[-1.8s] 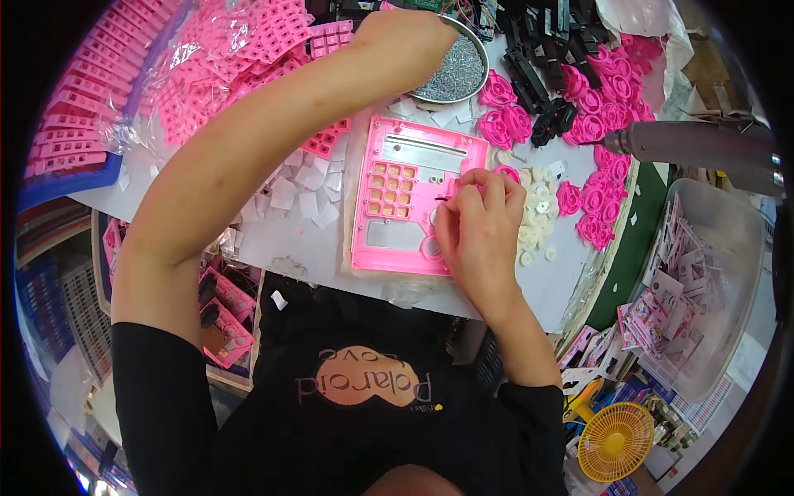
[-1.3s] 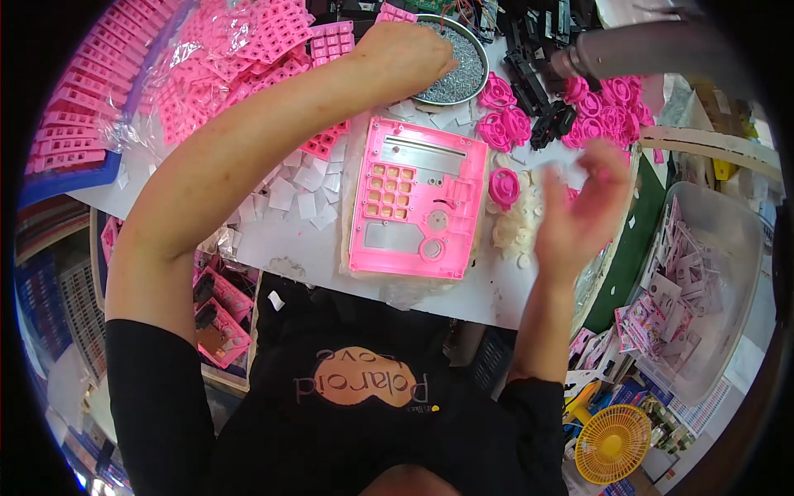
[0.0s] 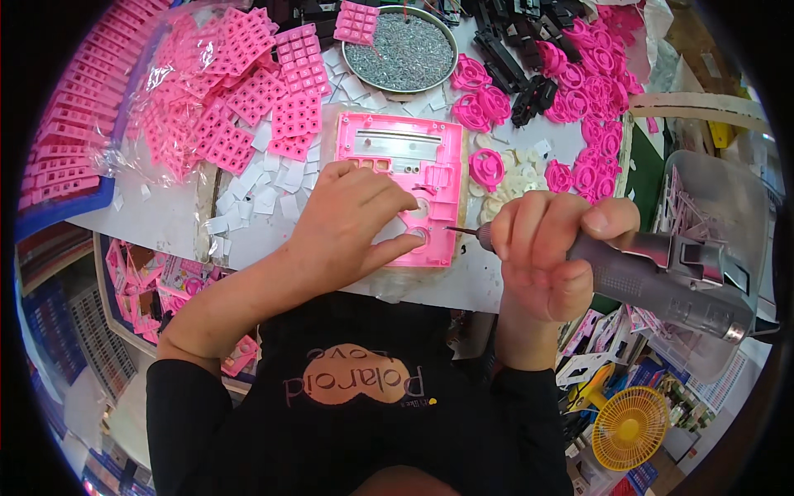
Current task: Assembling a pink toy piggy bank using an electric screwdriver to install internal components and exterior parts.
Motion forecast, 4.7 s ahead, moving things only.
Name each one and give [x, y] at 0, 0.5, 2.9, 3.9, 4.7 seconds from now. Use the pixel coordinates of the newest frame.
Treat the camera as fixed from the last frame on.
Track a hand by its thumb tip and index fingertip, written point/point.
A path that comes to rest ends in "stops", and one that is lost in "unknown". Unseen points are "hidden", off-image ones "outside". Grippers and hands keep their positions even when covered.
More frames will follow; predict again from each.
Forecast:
grey electric screwdriver: [633, 275] [634, 292] [680, 125] stops
pink keypad button grid: [296, 115] [296, 115] [353, 227] hidden [356, 189]
left hand: [410, 243]/[413, 209] [425, 243]/[427, 219] [321, 213]/[337, 213] outside unknown
right hand: [551, 299]/[583, 223] [550, 309]/[586, 229] [370, 241]/[367, 221] [354, 277]/[361, 184] [360, 239]/[356, 194]

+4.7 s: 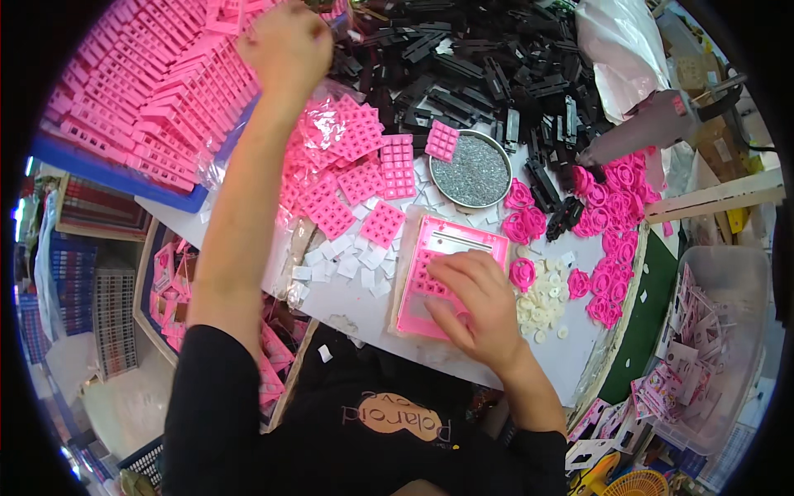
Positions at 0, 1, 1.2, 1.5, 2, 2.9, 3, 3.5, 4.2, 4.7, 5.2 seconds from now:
large brown circuit board with wires: hidden [440, 260] [408, 249] [376, 213] [348, 217] [354, 205] [359, 210] [388, 293] [448, 301] [441, 277] [437, 266]
left hand: [319, 37]/[313, 31] [383, 300]/[403, 265] [387, 267]/[400, 236] [351, 234]/[373, 223] [346, 244]/[366, 231] [364, 232]/[372, 208] [369, 239]/[378, 214] [380, 321]/[399, 303] [407, 357]/[423, 340] [377, 344]/[390, 311] [417, 335]/[426, 289]
right hand: [427, 310]/[432, 277] [432, 276]/[421, 263] [438, 248]/[422, 218] [418, 276]/[409, 261] [458, 261]/[456, 252] [394, 291]/[422, 247] [402, 275]/[428, 234] [513, 356]/[508, 334] [458, 295]/[453, 271] [447, 264]/[442, 241] [438, 299]/[441, 263]

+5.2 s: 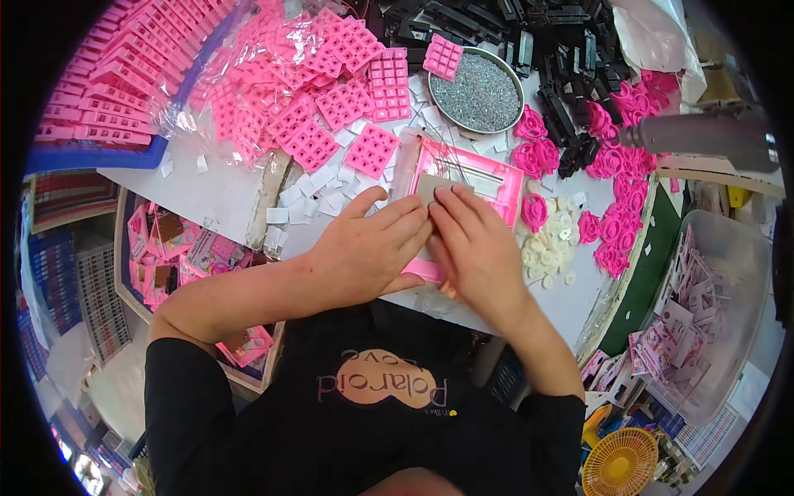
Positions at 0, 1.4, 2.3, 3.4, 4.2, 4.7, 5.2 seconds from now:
grey electric screwdriver: [701, 136] [657, 291] [603, 214] [638, 261] [555, 267] [577, 269] [546, 210]
left hand: [413, 279]/[423, 226] [455, 230]/[456, 225] [427, 242]/[417, 235] [451, 232]/[451, 225] [470, 80]/[466, 80] [424, 232]/[423, 225] [412, 242]/[416, 224]
right hand: [437, 237]/[441, 195] [587, 290]/[607, 229] [516, 185]/[533, 167] [584, 285]/[596, 219] [453, 254]/[481, 226] [503, 284]/[517, 230] [475, 201]/[491, 167]

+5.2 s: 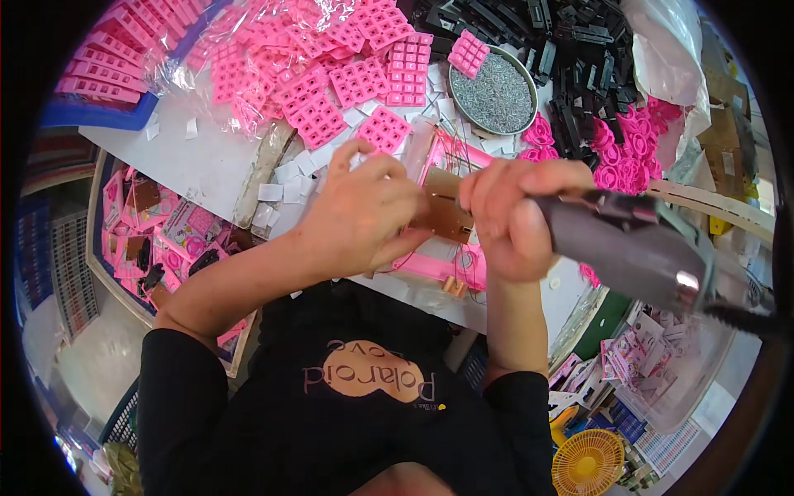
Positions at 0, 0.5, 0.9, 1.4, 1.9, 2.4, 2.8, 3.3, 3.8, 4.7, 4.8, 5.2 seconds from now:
grey electric screwdriver: [602, 238] [563, 191] [551, 271] [679, 307] [696, 267] [664, 95] stops
small orange wired circuit board: [455, 288] [455, 288] [455, 288] [455, 288] [447, 268] [439, 249] [432, 234] [441, 240] [450, 235] [464, 235] stops
left hand: [414, 235]/[422, 217] [410, 232]/[412, 227] [405, 226]/[413, 220] [407, 231]/[383, 218] [437, 278]/[440, 268] [425, 264]/[433, 258] [423, 245]/[433, 219] [428, 249]/[433, 236] [434, 243]/[442, 230] [435, 243]/[444, 229] [432, 242]/[440, 228] [432, 245]/[434, 233]
right hand: [514, 210]/[530, 178] [443, 171]/[470, 150] [455, 264]/[469, 231] [649, 294]/[673, 238] [646, 244]/[694, 243] [527, 245]/[550, 213] [448, 246]/[452, 240] [453, 246]/[455, 229] [453, 244]/[453, 219] [459, 242]/[462, 224] stops

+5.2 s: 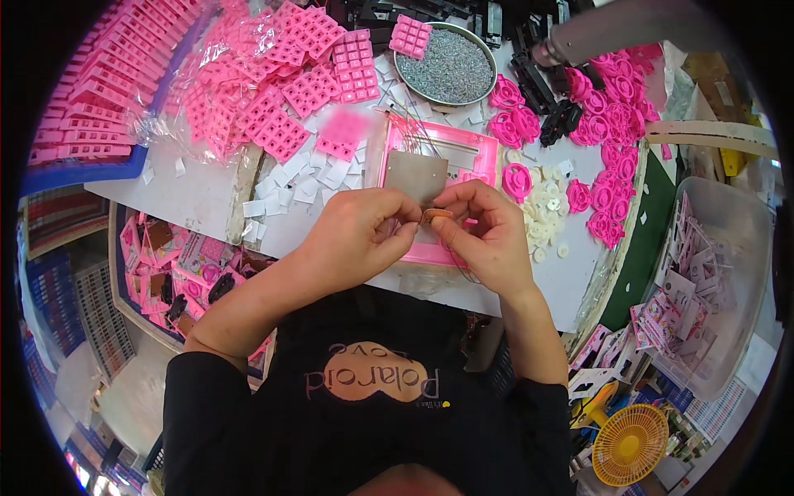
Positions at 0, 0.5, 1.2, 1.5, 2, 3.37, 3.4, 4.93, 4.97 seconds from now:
small orange wired circuit board: [437, 215] [438, 218] [426, 215] [428, 212] [409, 231] [396, 218] [395, 219] hidden hidden
left hand: [410, 230]/[410, 218] [412, 230]/[415, 216] [410, 228]/[414, 222] [416, 227]/[420, 219] [406, 216]/[412, 213] [359, 197]/[387, 177] [368, 191]/[396, 171] [445, 246]/[457, 238] [449, 240]/[463, 229]
right hand: [435, 221]/[437, 204] [434, 224]/[434, 209] [440, 219]/[440, 201] [434, 228]/[436, 214] [422, 248]/[422, 233] [417, 260]/[399, 224] [417, 262]/[398, 226] [435, 292]/[440, 286] [443, 286]/[448, 280]

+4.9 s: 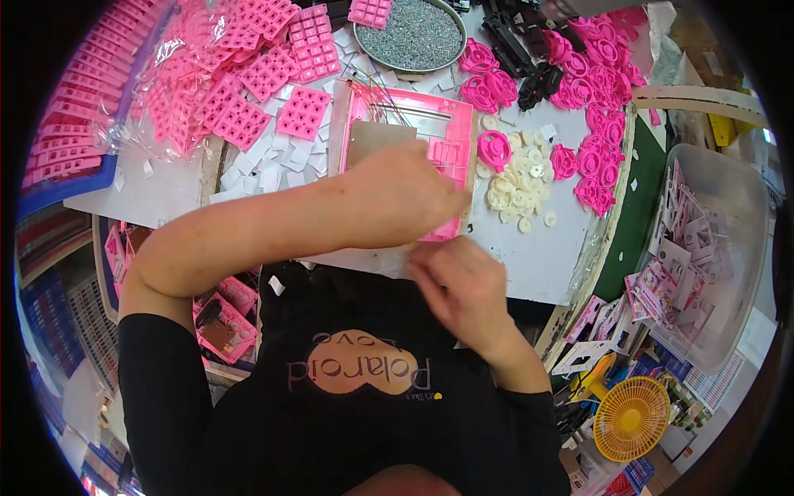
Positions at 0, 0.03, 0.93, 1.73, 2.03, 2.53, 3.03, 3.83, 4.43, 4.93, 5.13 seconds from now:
left hand: [419, 220]/[433, 210] [423, 213]/[437, 200] [396, 259]/[438, 239] [343, 77]/[336, 66] [362, 80]/[357, 75] [407, 105]/[414, 93] [380, 110]/[391, 91] [419, 135]/[416, 132] [407, 155]/[412, 146] [418, 130]/[415, 122] [419, 128]/[411, 120]
right hand: [412, 270]/[416, 263] [420, 263]/[425, 256] [456, 253]/[450, 234] [396, 147]/[401, 144] [370, 189]/[376, 174] [419, 148]/[420, 107] [438, 117]/[437, 104] [422, 173]/[428, 166] [429, 178]/[434, 169] [439, 152]/[439, 144] [437, 143]/[436, 133]

